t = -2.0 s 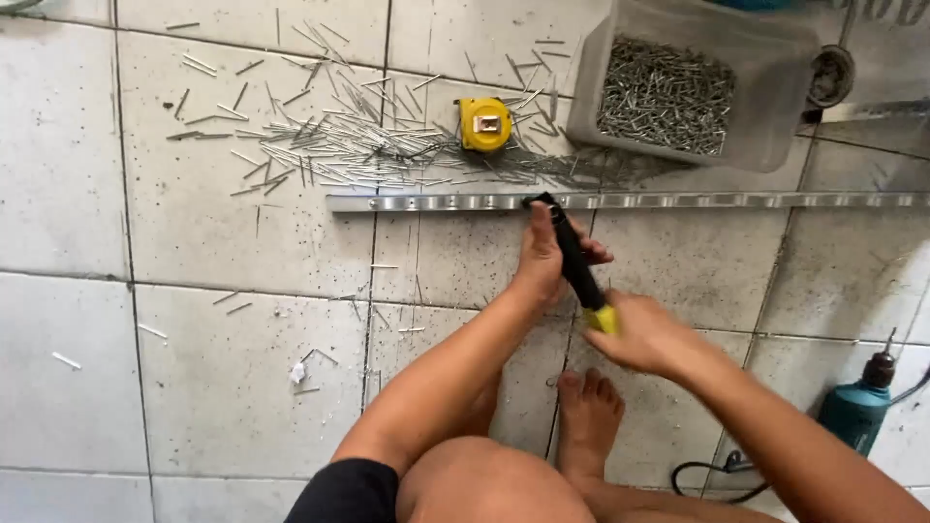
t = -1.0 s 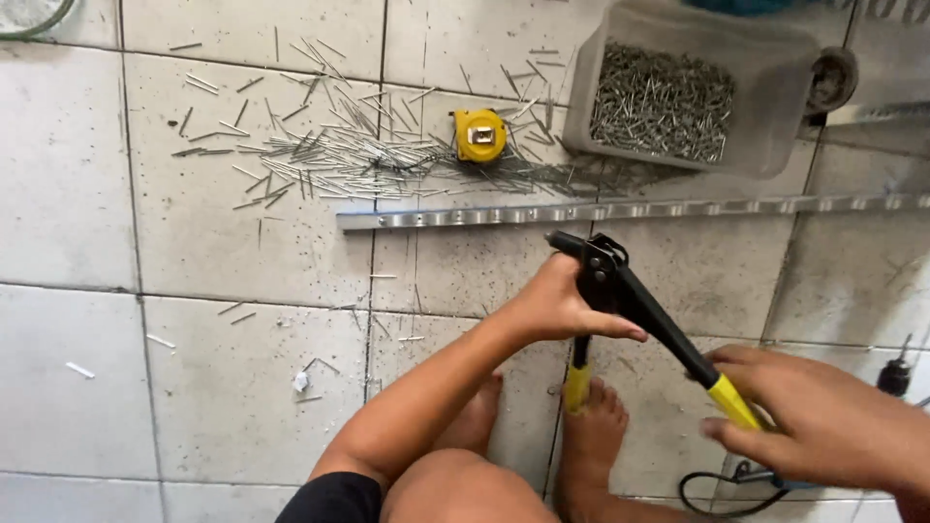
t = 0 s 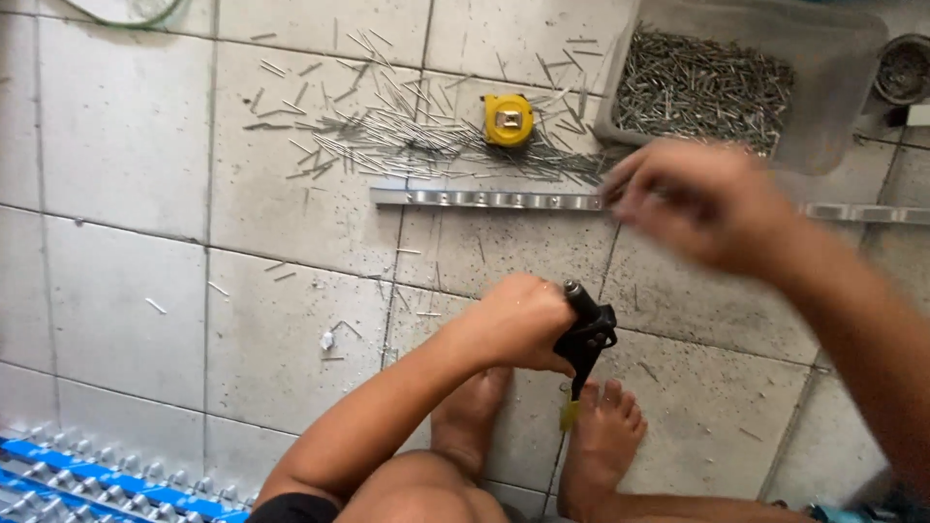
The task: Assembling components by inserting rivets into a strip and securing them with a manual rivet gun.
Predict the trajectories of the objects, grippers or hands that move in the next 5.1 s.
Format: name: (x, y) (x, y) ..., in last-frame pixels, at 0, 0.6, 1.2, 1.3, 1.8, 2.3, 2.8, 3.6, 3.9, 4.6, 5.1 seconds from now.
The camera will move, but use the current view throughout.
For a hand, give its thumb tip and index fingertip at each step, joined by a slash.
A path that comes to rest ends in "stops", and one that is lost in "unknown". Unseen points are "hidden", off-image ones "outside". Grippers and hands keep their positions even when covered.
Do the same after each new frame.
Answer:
black rivet gun with yellow grips: (586, 341) (585, 345) (581, 277) (581, 277) (581, 270) (596, 251) (574, 278) (603, 289) (610, 285) (617, 281) (607, 284)
aluminium hook strip with blue film: (661, 205) (661, 205) (661, 205) (661, 205) (661, 205) (661, 205) (670, 225) (687, 234) (688, 228) (692, 221) (716, 231)
small silver rivet: (609, 212) (567, 284) hidden hidden hidden hidden hidden hidden hidden hidden hidden
left hand: (562, 370)/(549, 327) (563, 384)/(551, 335) (578, 295)/(565, 285) (567, 303)/(552, 282) (520, 268)/(506, 219) (513, 261)/(515, 220) (557, 199)/(593, 234) (573, 219)/(603, 255) (590, 219)/(612, 255) (580, 219)/(607, 259) (567, 232)/(608, 248)
right hand: (620, 209)/(628, 206) (581, 290)/(588, 294) (598, 337)/(588, 350) (599, 328)/(589, 349) (582, 310)/(581, 344) (601, 299)/(632, 328) (563, 345)/(576, 335) (599, 362)/(626, 358) (643, 384)/(658, 350) (653, 378)/(662, 377) (613, 353)/(630, 353)

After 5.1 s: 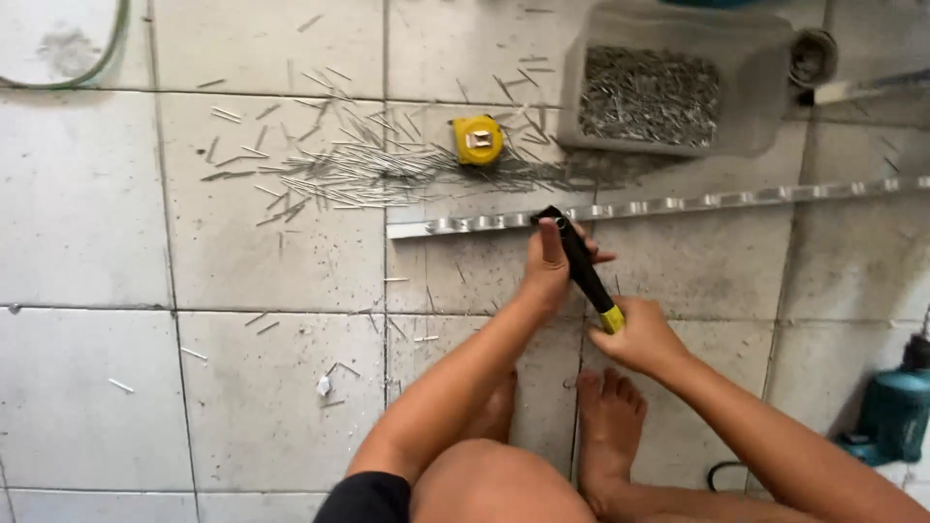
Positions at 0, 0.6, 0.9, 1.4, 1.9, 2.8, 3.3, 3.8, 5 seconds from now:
black rivet gun with yellow grips: (581, 269) (541, 315) (538, 323) (570, 315) (566, 318) (561, 261) (565, 263) (560, 259) (593, 281)
aluminium hook strip with blue film: (668, 205) (676, 199) (676, 199) (676, 199) (676, 199) (676, 199) (676, 199) (615, 212) (677, 201)
left hand: (541, 225)/(577, 236) (549, 346)/(540, 317) (545, 353)/(522, 323) (540, 341)/(536, 309) (532, 336)/(537, 315) (482, 255)/(457, 222) (485, 261)/(463, 225) (525, 201)/(560, 229) (553, 222)/(584, 250)
right hand: (596, 332)/(611, 330) (618, 86)/(607, 66) (607, 81)/(601, 69) (569, 254)/(587, 249) (569, 255)/(579, 250) (586, 311)/(577, 311) (575, 321)/(600, 304) (571, 333)/(587, 319) (593, 360)/(612, 350)

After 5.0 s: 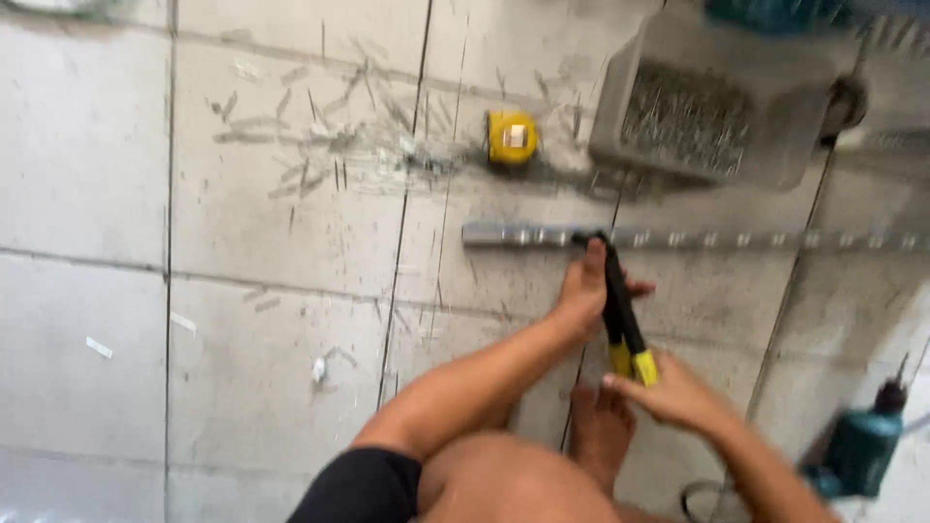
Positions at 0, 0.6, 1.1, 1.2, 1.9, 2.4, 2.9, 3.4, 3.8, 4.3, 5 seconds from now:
black rivet gun with yellow grips: (620, 308) (621, 310) (571, 350) (567, 347) (597, 330) (578, 304) (576, 306) (581, 307) (584, 296) (581, 302) (590, 308)
aluminium hook strip with blue film: (705, 238) (688, 242) (688, 242) (688, 242) (688, 242) (688, 242) (688, 242) (688, 242) (674, 239) (697, 233) (707, 226)
left hand: (590, 247)/(614, 277) (640, 325)/(621, 312) (595, 398)/(552, 346) (591, 399)/(544, 350) (575, 374)/(557, 328) (590, 271)/(582, 287) (567, 260)/(568, 286) (572, 263)/(575, 284) (569, 238)/(593, 266) (551, 244)/(585, 277) (556, 258)/(586, 285)
right hand: (612, 385)/(629, 377) (643, 412)/(662, 407) (631, 120)/(630, 109) (622, 114)/(620, 106) (618, 251)/(605, 253) (567, 381)/(564, 358) (587, 371)/(591, 359) (593, 371)/(593, 359) (587, 355)/(603, 356) (579, 364)/(594, 358) (617, 386)/(603, 359)

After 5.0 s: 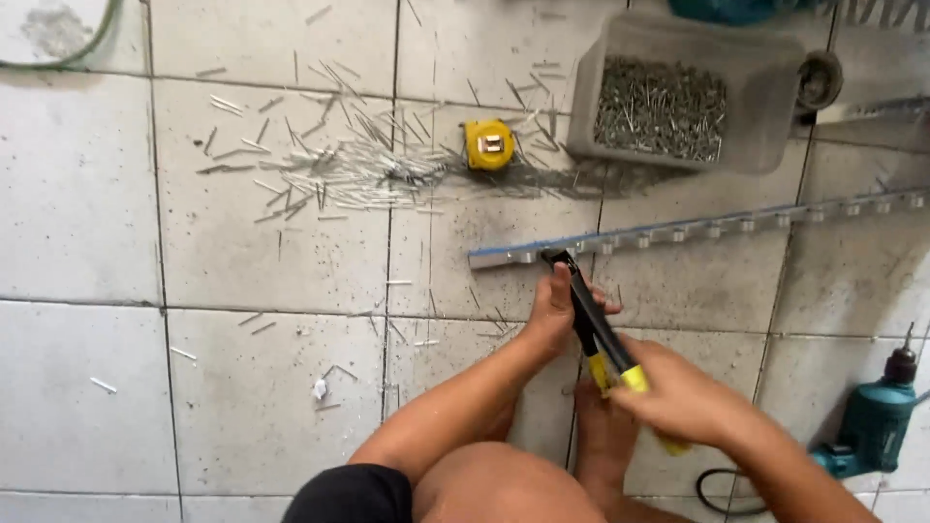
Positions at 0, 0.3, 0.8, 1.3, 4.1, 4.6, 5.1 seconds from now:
black rivet gun with yellow grips: (593, 320) (591, 307) (744, 361) (674, 415) hidden hidden (618, 408)
aluminium hook strip with blue film: (705, 228) (717, 223) (731, 216) (704, 223) hidden hidden hidden
aluminium hook strip with blue film: hidden hidden hidden hidden outside outside (576, 265)
left hand: (554, 273)/(588, 296) (553, 260)/(589, 279) (733, 382)/(733, 344) (567, 264)/(562, 222) outside outside (461, 301)/(447, 305)
right hand: (626, 397)/(611, 369) (603, 369)/(604, 353) (790, 471)/(777, 406) (584, 402)/(596, 397) unknown

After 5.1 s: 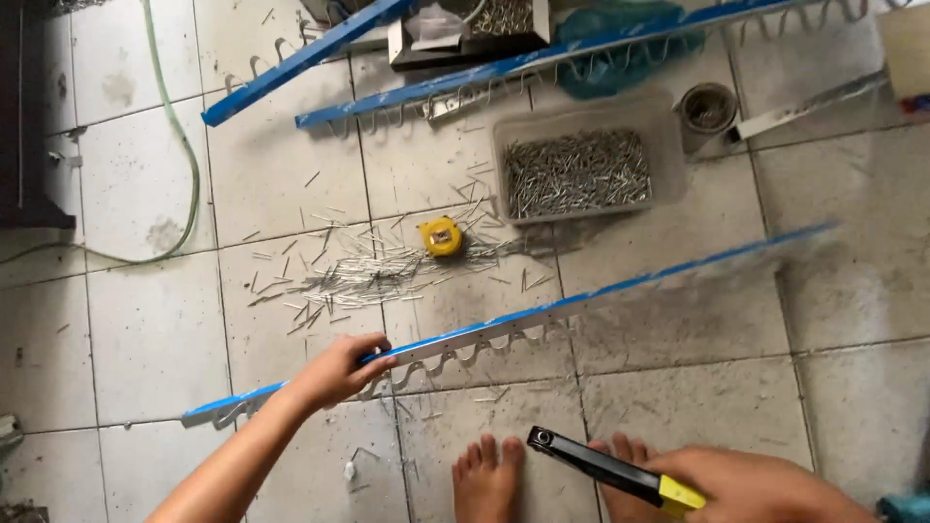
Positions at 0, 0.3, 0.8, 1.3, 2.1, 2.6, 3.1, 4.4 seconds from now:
black rivet gun with yellow grips: (610, 468) (599, 468) (584, 462) (461, 394) (491, 474) (490, 447) (487, 357) (590, 295)
aluminium hook strip with blue film: (523, 320) (513, 324) (495, 331) (356, 345) stops
small silver rivet: hidden hidden hidden hidden hidden hidden (507, 316) (555, 211)
left hand: (386, 360)/(379, 365) (366, 358)/(358, 350) (382, 354)/(382, 342) (442, 436)/(435, 372) (504, 506)/(485, 482) (512, 470)/(494, 454) (505, 378)/(485, 367) (556, 273)/(570, 264)
right hand: (617, 486)/(611, 457) (682, 518)/(630, 488) (663, 510)/(612, 481) (534, 467)/(501, 428) (618, 203)/(622, 202) (541, 439)/(533, 444) (529, 337)/(511, 327) (554, 402)/(561, 384)

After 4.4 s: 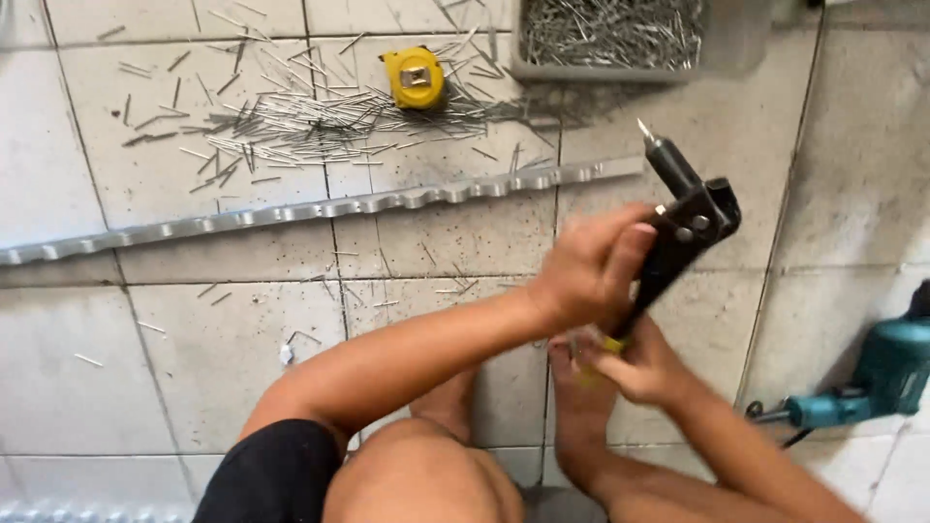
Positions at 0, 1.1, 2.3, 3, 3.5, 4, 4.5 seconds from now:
black rivet gun with yellow grips: (668, 254) (630, 254) (603, 284) (616, 281) (541, 280) (579, 304) (596, 315)
aluminium hook strip with blue film: (305, 212) (305, 212) (320, 230) stops
small silver rivet: hidden hidden hidden hidden hidden (597, 168) (599, 244)
left hand: (662, 241)/(674, 224) (568, 247)/(570, 212) (587, 206)/(612, 241) (611, 214)/(628, 241) (563, 342)/(531, 280) (559, 350)/(551, 294) (582, 331)/(580, 297)
right hand: (581, 354)/(590, 335) (618, 312)/(643, 310) (603, 349)/(615, 346) (611, 339)/(619, 342) (659, 90)/(656, 76) (617, 131)/(616, 118) (621, 268)/(597, 237)

